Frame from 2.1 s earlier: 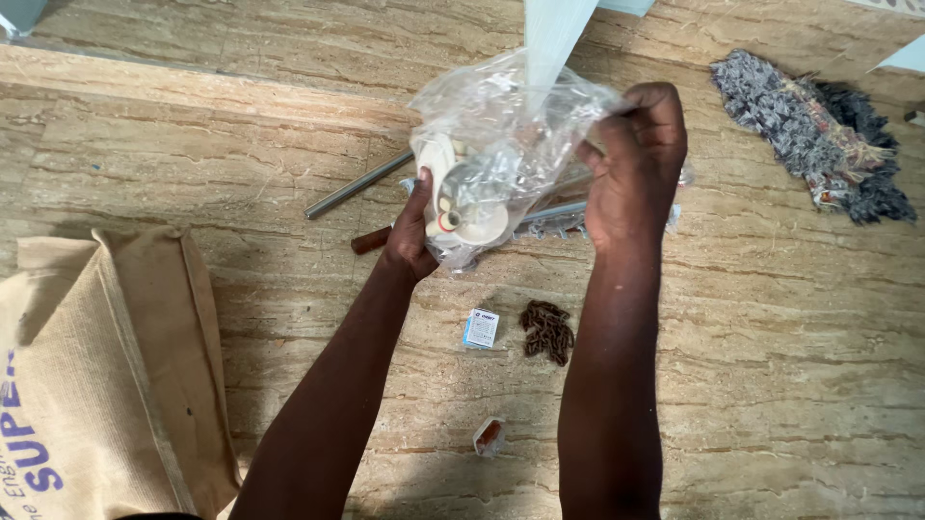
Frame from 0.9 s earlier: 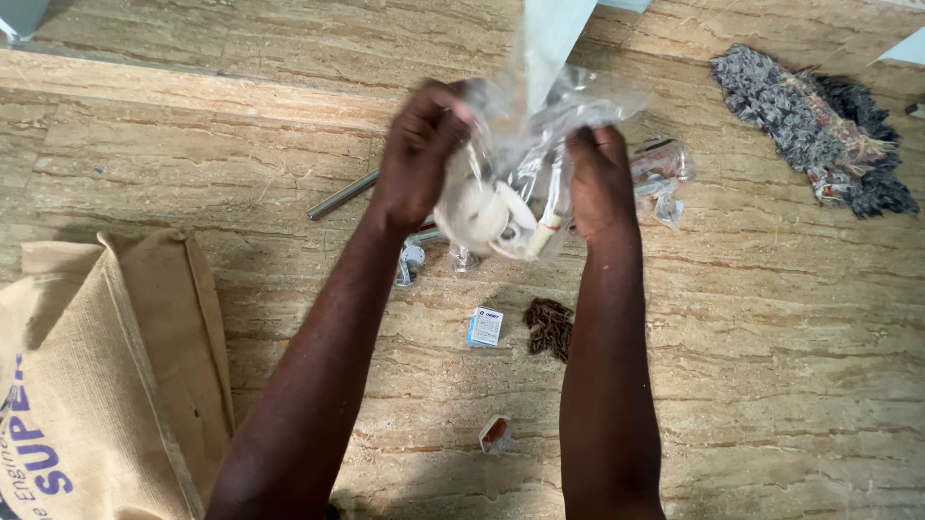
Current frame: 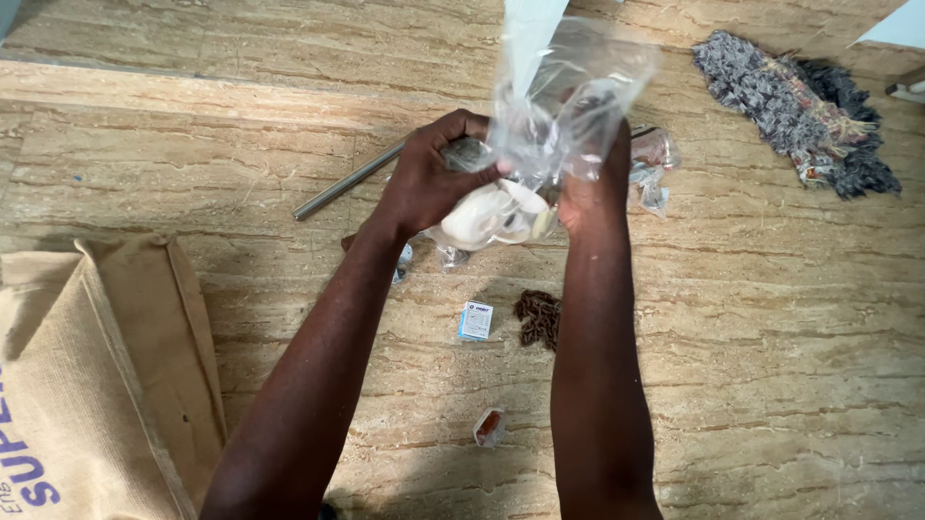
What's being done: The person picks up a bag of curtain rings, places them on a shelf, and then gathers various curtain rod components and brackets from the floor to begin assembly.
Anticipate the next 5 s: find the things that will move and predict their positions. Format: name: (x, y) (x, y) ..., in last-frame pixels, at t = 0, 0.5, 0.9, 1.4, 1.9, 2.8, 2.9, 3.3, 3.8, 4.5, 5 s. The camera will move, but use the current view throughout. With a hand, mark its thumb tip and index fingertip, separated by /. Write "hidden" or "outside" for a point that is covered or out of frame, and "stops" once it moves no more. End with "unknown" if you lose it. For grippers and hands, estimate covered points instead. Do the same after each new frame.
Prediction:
clear plastic bag of white rings: (517, 176) (486, 167) (486, 173) (469, 147) (478, 140) (454, 147) (438, 150) (448, 173) (459, 153) (482, 110) outside
left hand: (506, 173)/(498, 146) (429, 98)/(431, 149) (440, 131)/(438, 150) (389, 111)/(415, 133) (452, 122)/(449, 128) (401, 137)/(376, 134) (394, 131)/(380, 129) (407, 135)/(412, 129) (384, 147)/(359, 120) (444, 131)/(422, 101) outside
right hand: (580, 103)/(568, 103) (556, 92)/(542, 133) (578, 116)/(577, 137) (513, 169)/(523, 148) (534, 113)/(526, 127) (526, 125)/(518, 90) (483, 141)/(453, 129) (490, 151)/(468, 140) (542, 177)/(510, 96) (539, 100)/(537, 95) outside

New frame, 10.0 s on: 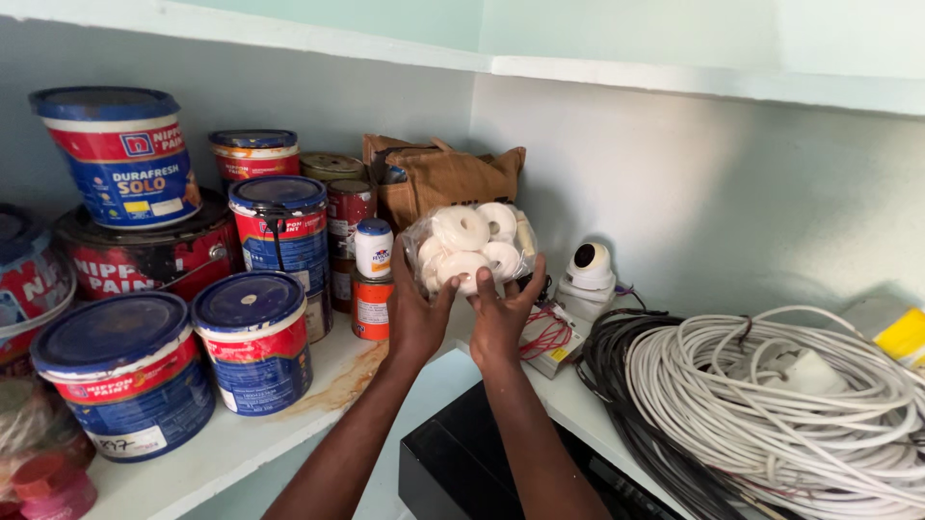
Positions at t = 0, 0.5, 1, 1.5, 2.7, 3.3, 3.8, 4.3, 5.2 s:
clear plastic bag of white rings: (468, 248) (444, 256) (453, 256) (459, 265) (439, 259) (493, 244) (510, 240) (504, 235) (504, 235)
small black cable bundle: (515, 267) (515, 267) (515, 267) (529, 291) (545, 295) (534, 280) stops
left hand: (456, 280)/(397, 236) (451, 289)/(401, 264) (464, 290)/(427, 272) (470, 297)/(435, 289) (474, 292)/(441, 283) (514, 279)/(487, 262) (521, 276)/(501, 259) (494, 266)/(486, 267) (473, 270)/(480, 264)
right hand: (483, 271)/(536, 259) (459, 288)/(489, 266) (473, 293)/(467, 282) (522, 285)/(517, 258) (565, 297)/(569, 273) (491, 335)/(512, 299) (492, 338)/(512, 303) (494, 332)/(520, 289) (603, 344)/(606, 334)

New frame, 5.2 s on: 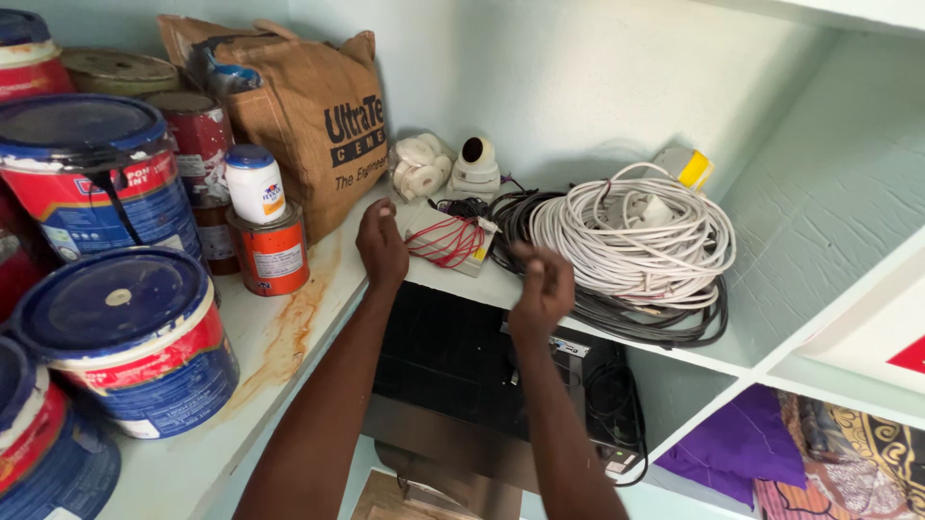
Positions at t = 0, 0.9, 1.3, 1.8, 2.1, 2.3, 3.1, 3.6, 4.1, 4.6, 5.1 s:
left hand: (385, 211)/(388, 202) (508, 422)/(519, 410) outside outside outside outside outside outside outside outside outside
right hand: (538, 263)/(537, 253) outside outside unknown

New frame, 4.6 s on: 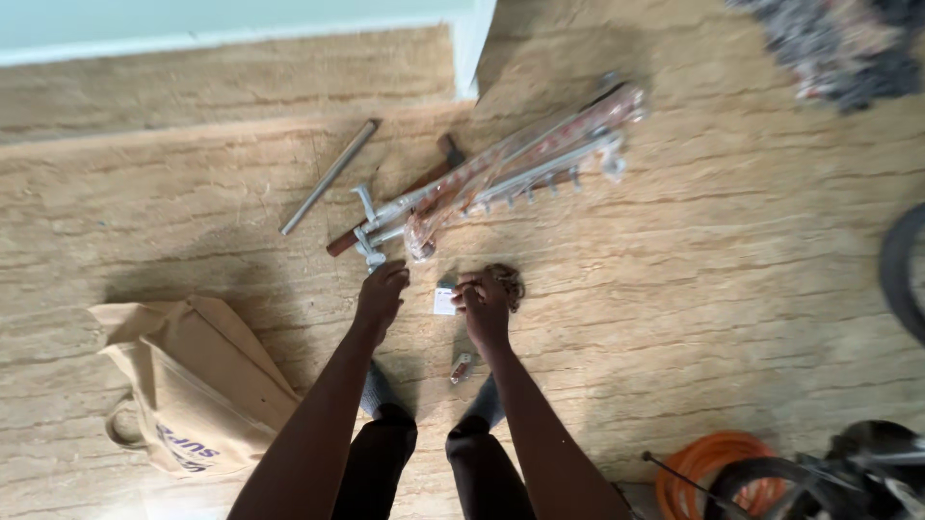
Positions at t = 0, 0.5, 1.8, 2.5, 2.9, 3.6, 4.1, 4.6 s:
curved metal rod in red-printed plastic wrap: (520, 156) (512, 161) (511, 395) outside outside outside outside outside
left hand: (404, 277)/(404, 268) (439, 228)/(417, 204) outside outside outside outside outside outside
right hand: (465, 288)/(461, 280) (481, 277)/(477, 267) (561, 340)/(561, 349) outside outside outside outside outside

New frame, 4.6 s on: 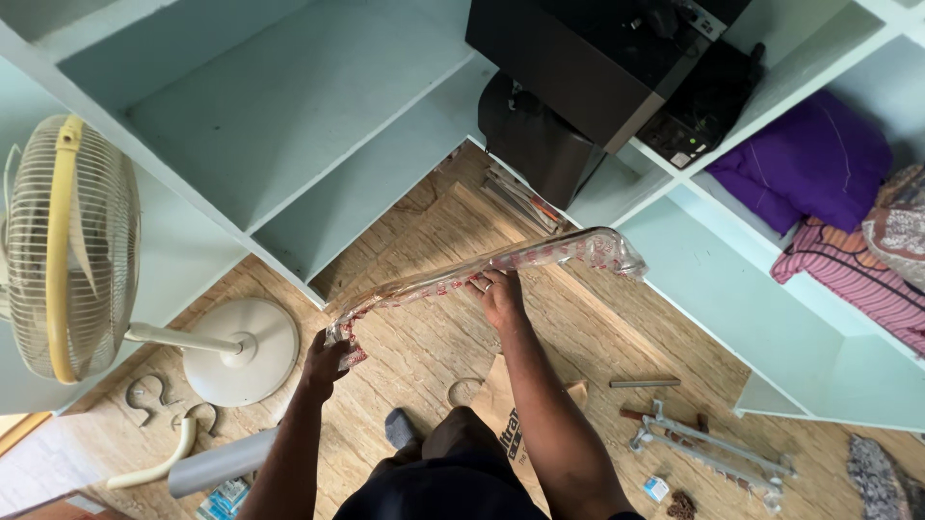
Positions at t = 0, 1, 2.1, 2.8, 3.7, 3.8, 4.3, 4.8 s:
curved metal rod in red-printed plastic wrap: (484, 269) (454, 228) (375, 216) (388, 211) (375, 209) (369, 221) (367, 256) (367, 256)
left hand: (346, 343)/(339, 329) (374, 319)/(353, 314) (324, 288)/(309, 299) (341, 289)/(324, 305) (334, 299)/(321, 293) (332, 297)/(320, 287) (418, 244)/(400, 233) (437, 259)/(418, 248)
right hand: (484, 273)/(494, 254) (457, 245)/(457, 233) (389, 218)/(384, 205) (436, 175)/(452, 154) (432, 198)/(434, 175) (432, 202)/(434, 180) (439, 228)/(435, 206) (459, 244)/(457, 222)

